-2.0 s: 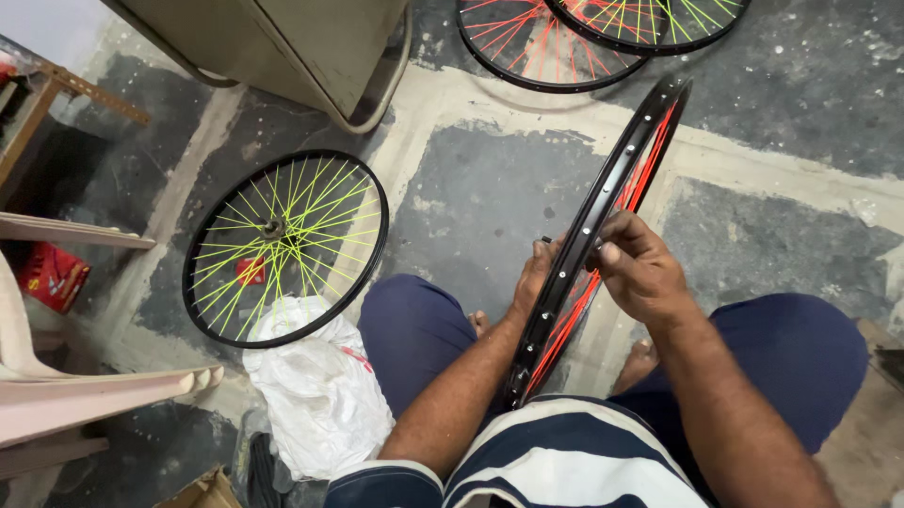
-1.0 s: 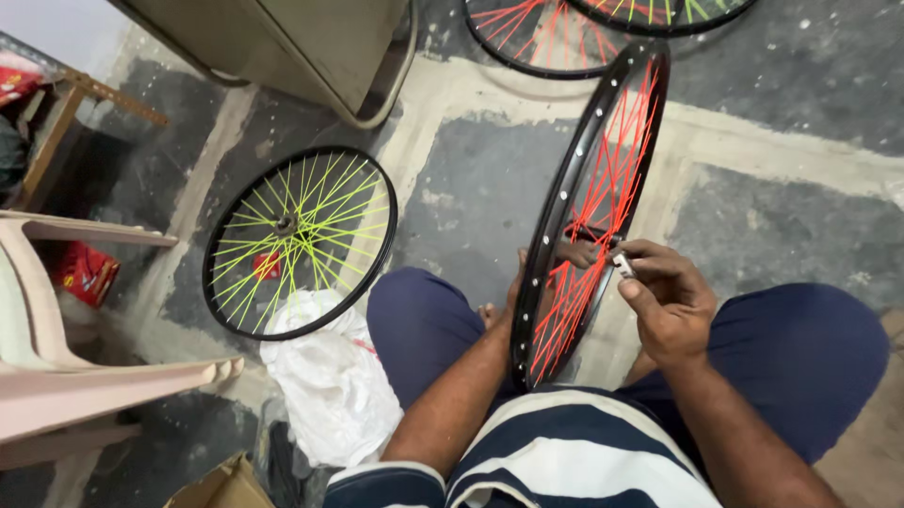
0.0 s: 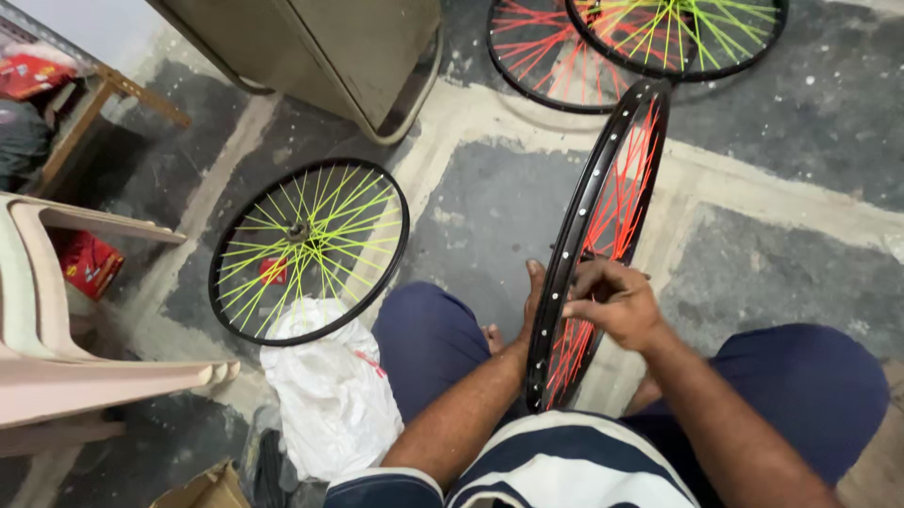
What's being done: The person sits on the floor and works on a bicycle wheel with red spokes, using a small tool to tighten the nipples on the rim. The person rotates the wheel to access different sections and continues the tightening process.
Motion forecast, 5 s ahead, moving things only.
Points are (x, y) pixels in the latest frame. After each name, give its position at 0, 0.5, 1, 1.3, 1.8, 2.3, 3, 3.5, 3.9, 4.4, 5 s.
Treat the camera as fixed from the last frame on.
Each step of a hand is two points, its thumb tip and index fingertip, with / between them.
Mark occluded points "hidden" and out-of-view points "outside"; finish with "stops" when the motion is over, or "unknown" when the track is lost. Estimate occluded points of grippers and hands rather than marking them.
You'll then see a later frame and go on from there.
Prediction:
black bicycle wheel with red spokes: (596, 250) (598, 250) (610, 244) (612, 247) (618, 244) (615, 247) (610, 255) (630, 249) (620, 243) stops
small metal spoke wrench: (579, 281) (578, 292) (596, 300) (598, 301) (603, 304) (599, 310) (596, 304) (613, 290) (602, 290) (589, 291) (600, 294)
left hand: (528, 267)/(580, 271) (529, 261)/(575, 285) (544, 264)/(594, 280) (544, 263)/(603, 284) (552, 260)/(605, 287) (576, 275)/(600, 277) (527, 227)/(561, 224) (608, 296)/(587, 229) (591, 300)/(571, 238) (603, 323)/(547, 227) (607, 331)/(551, 234)
right hand: (568, 308)/(570, 291) (558, 304)/(567, 291) (568, 309)/(567, 281) (588, 315)/(586, 295) (571, 313)/(571, 275) (571, 319)/(566, 286) (592, 310)/(584, 296) (604, 292)/(608, 274) (597, 297)/(596, 277) (567, 294)/(568, 262) (582, 302)/(592, 283)

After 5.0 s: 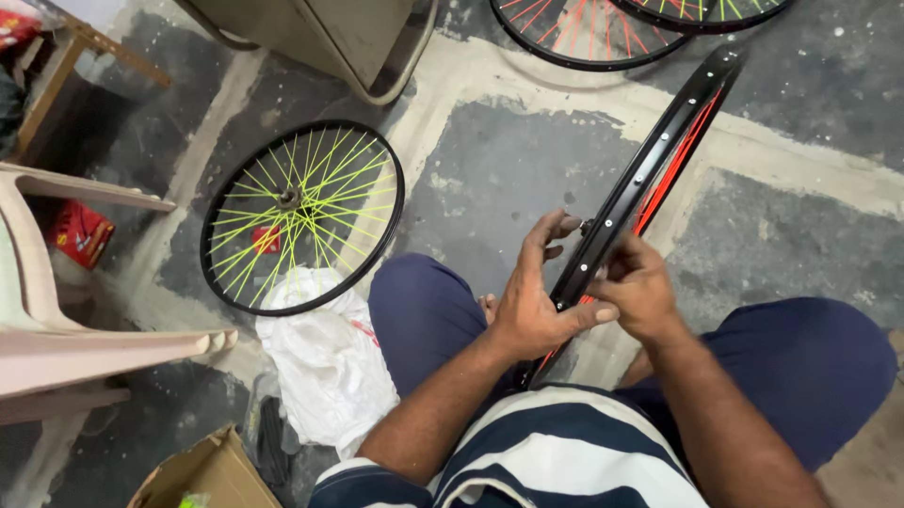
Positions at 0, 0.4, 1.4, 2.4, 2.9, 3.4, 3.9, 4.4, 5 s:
small metal spoke wrench: (602, 274) (603, 278) (607, 283) (615, 275) (619, 264) (621, 267) stops
left hand: (608, 316)/(551, 213) (611, 318)/(556, 212) (613, 321)/(560, 215) (604, 303)/(577, 226) (608, 312)/(555, 220) (607, 316)/(555, 222) (613, 323)/(559, 226) stops
right hand: (583, 282)/(594, 262) (584, 284)/(584, 240) (605, 289)/(614, 264) (626, 260)/(620, 248) (589, 263)/(596, 222) (609, 286)/(613, 240) (597, 272)/(605, 232) (619, 289)/(617, 248) (610, 282)/(613, 238)

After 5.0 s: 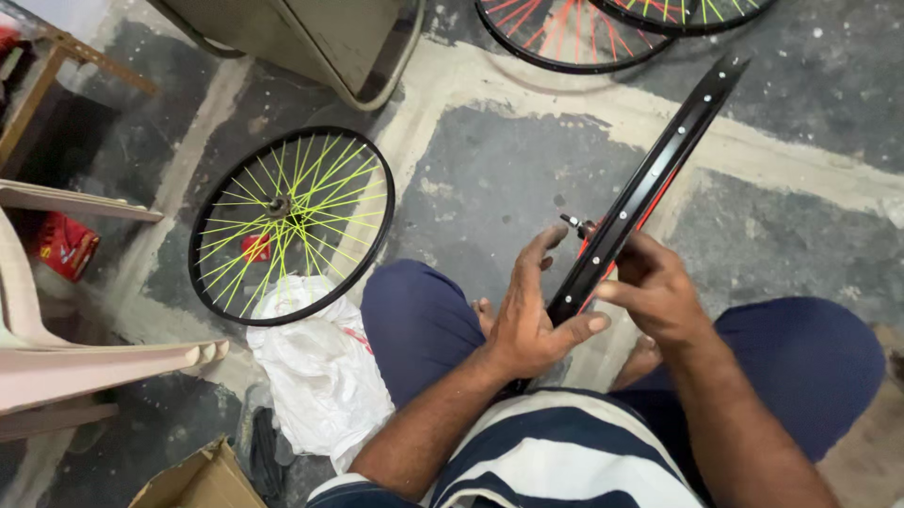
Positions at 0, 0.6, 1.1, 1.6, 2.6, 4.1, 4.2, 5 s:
small metal spoke wrench: (610, 274) (625, 265) (638, 258) (609, 267) hidden (614, 272) (615, 272) (622, 275)
left hand: (602, 324)/(551, 228) (627, 320)/(581, 211) (597, 313)/(588, 226) (598, 321)/(569, 229) (617, 277)/(610, 182) (598, 330)/(554, 228) (597, 329)/(552, 229) (603, 331)/(561, 229)
right hand: (599, 284)/(601, 240) (627, 270)/(607, 246) (635, 283)/(642, 262) (609, 274)/(613, 254) (600, 287)/(600, 276) (583, 277)/(589, 240) (598, 287)/(601, 247) (588, 270)/(600, 236)

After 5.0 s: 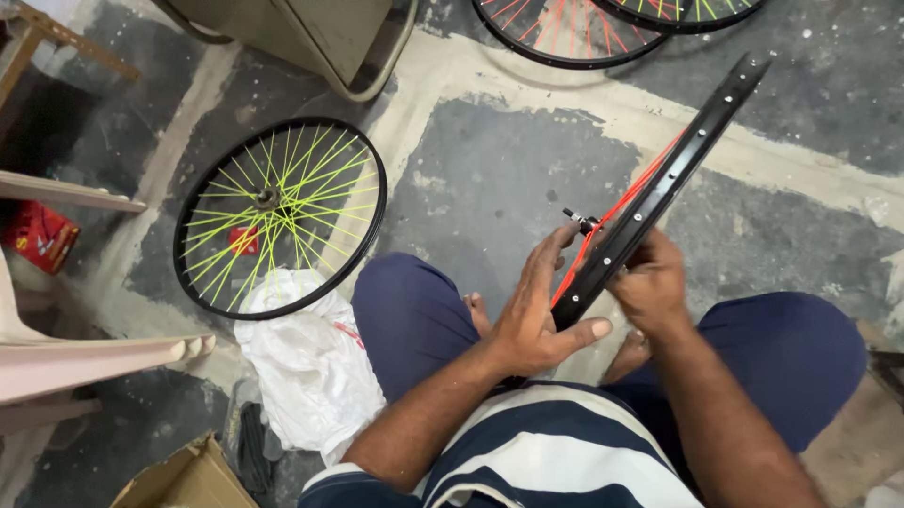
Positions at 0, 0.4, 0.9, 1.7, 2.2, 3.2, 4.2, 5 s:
left hand: (602, 326)/(561, 224) (604, 330)/(563, 225) (603, 327)/(560, 221) (626, 283)/(611, 177) (586, 321)/(576, 235) (584, 325)/(560, 224) stops
right hand: (587, 264)/(599, 231) (588, 269)/(599, 233) (603, 289)/(603, 236) (615, 270)/(622, 259) (630, 254)/(617, 241) (586, 273)/(592, 237) (586, 273)/(593, 241) (621, 282)/(623, 249)

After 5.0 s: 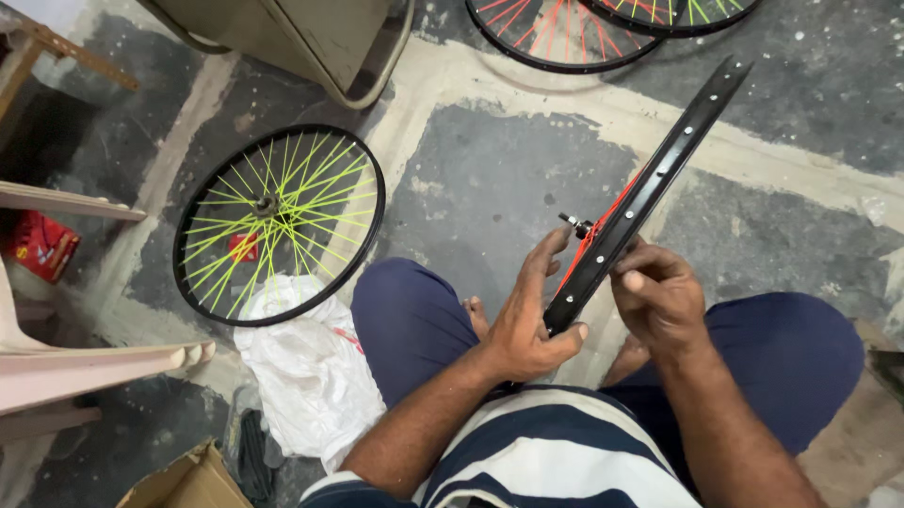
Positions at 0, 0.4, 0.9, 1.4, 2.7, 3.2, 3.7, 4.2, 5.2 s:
left hand: (579, 331)/(554, 231) (582, 331)/(557, 232) (582, 329)/(557, 229) (617, 304)/(588, 197) (579, 316)/(568, 227) (580, 320)/(552, 218) stops
right hand: (617, 283)/(619, 251) (607, 272)/(611, 254) (579, 271)/(587, 235) (617, 288)/(622, 274) (605, 267)/(610, 243) (575, 266)/(586, 225) (602, 283)/(609, 248) (579, 263)/(585, 223) (583, 269)/(593, 226)

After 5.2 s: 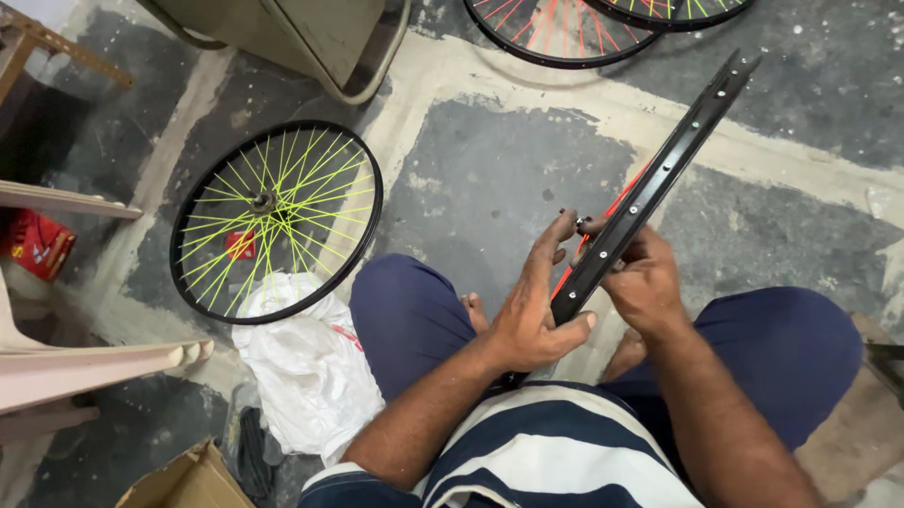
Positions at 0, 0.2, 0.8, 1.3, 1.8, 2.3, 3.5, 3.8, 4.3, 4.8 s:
left hand: (588, 321)/(559, 218) (585, 322)/(557, 219) (589, 323)/(561, 221) (600, 327)/(573, 220) (597, 298)/(599, 207) (600, 324)/(570, 224) (603, 320)/(563, 216) (605, 322)/(562, 217) (604, 322)/(563, 217) (610, 330)/(569, 221)
right hand: (585, 267)/(596, 224) (619, 276)/(623, 247) (609, 289)/(612, 247) (632, 273)/(630, 254) (624, 258)/(631, 238) (586, 271)/(594, 238) (580, 275)/(586, 237) (591, 268)/(595, 230) (609, 285)/(606, 250) (619, 274)/(616, 245)

